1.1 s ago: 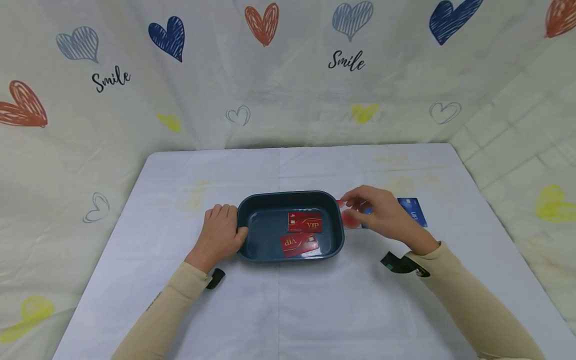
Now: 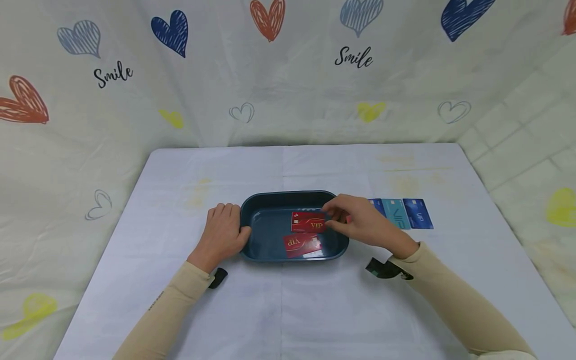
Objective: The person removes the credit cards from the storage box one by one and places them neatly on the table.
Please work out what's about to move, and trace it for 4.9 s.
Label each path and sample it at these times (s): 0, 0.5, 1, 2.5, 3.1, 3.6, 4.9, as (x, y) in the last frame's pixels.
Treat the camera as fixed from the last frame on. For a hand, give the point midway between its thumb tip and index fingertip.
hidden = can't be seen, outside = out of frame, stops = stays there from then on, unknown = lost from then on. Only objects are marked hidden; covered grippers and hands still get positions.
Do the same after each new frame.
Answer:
red VIP card: (308, 222) (308, 222) (308, 222) (308, 222) (304, 221) (303, 222) (306, 234)
right hand: (334, 220) (322, 225) (314, 231) (309, 224) (310, 225) (311, 226) (311, 233)

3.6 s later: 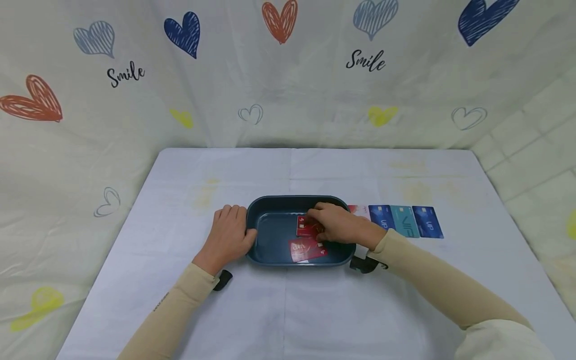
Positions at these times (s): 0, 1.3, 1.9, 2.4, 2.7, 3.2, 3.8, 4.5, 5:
red VIP card: (310, 226) (312, 239) (314, 241) (315, 243) stops

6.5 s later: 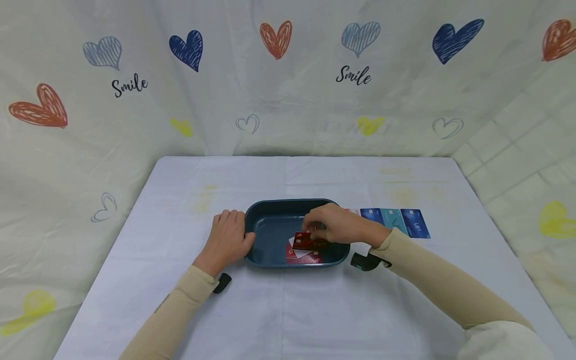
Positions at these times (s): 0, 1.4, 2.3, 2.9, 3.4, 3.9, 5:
red VIP card: (310, 241) (312, 241) (314, 239) (318, 234) (322, 232) (326, 231) (342, 227)
right hand: (314, 236) (317, 233) (322, 230) (328, 226) (335, 222) (341, 221) (358, 218)

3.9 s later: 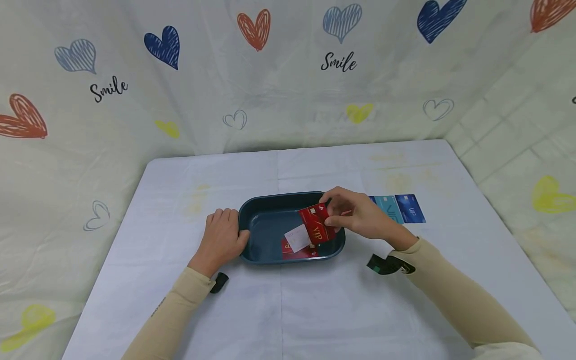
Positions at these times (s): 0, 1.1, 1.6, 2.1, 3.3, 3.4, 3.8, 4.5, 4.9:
red VIP card: (318, 224) (334, 219) (341, 219) (348, 222) (363, 227) (363, 227) (362, 231) (359, 238) (358, 240)
right hand: (332, 214) (349, 209) (357, 210) (364, 212) (379, 216) (379, 217) (379, 221) (375, 228) (373, 231)

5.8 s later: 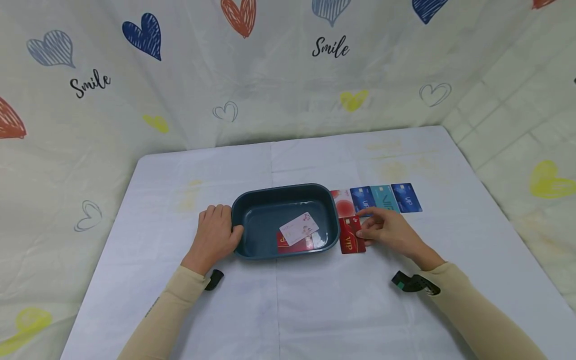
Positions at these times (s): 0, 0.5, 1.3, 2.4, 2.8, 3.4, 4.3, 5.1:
right hand: (365, 225) (365, 227) (364, 228) (363, 216) (356, 210) (340, 203) (317, 207) (301, 215)

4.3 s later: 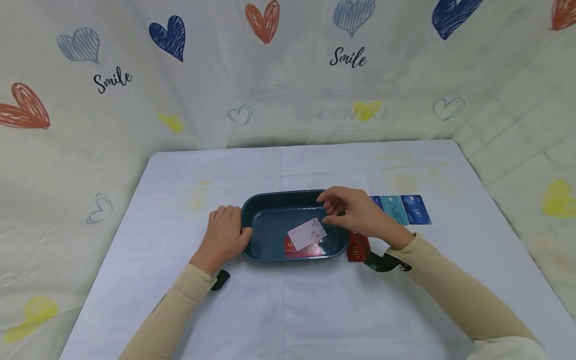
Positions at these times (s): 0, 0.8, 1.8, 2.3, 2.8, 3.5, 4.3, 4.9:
white patterned card: (307, 234) (307, 234) (304, 236) (303, 237) (302, 237) (305, 241) (308, 245) (308, 246)
right hand: (330, 213) (313, 220) (308, 228) (308, 233) (310, 234) (310, 240) (309, 235) (309, 235)

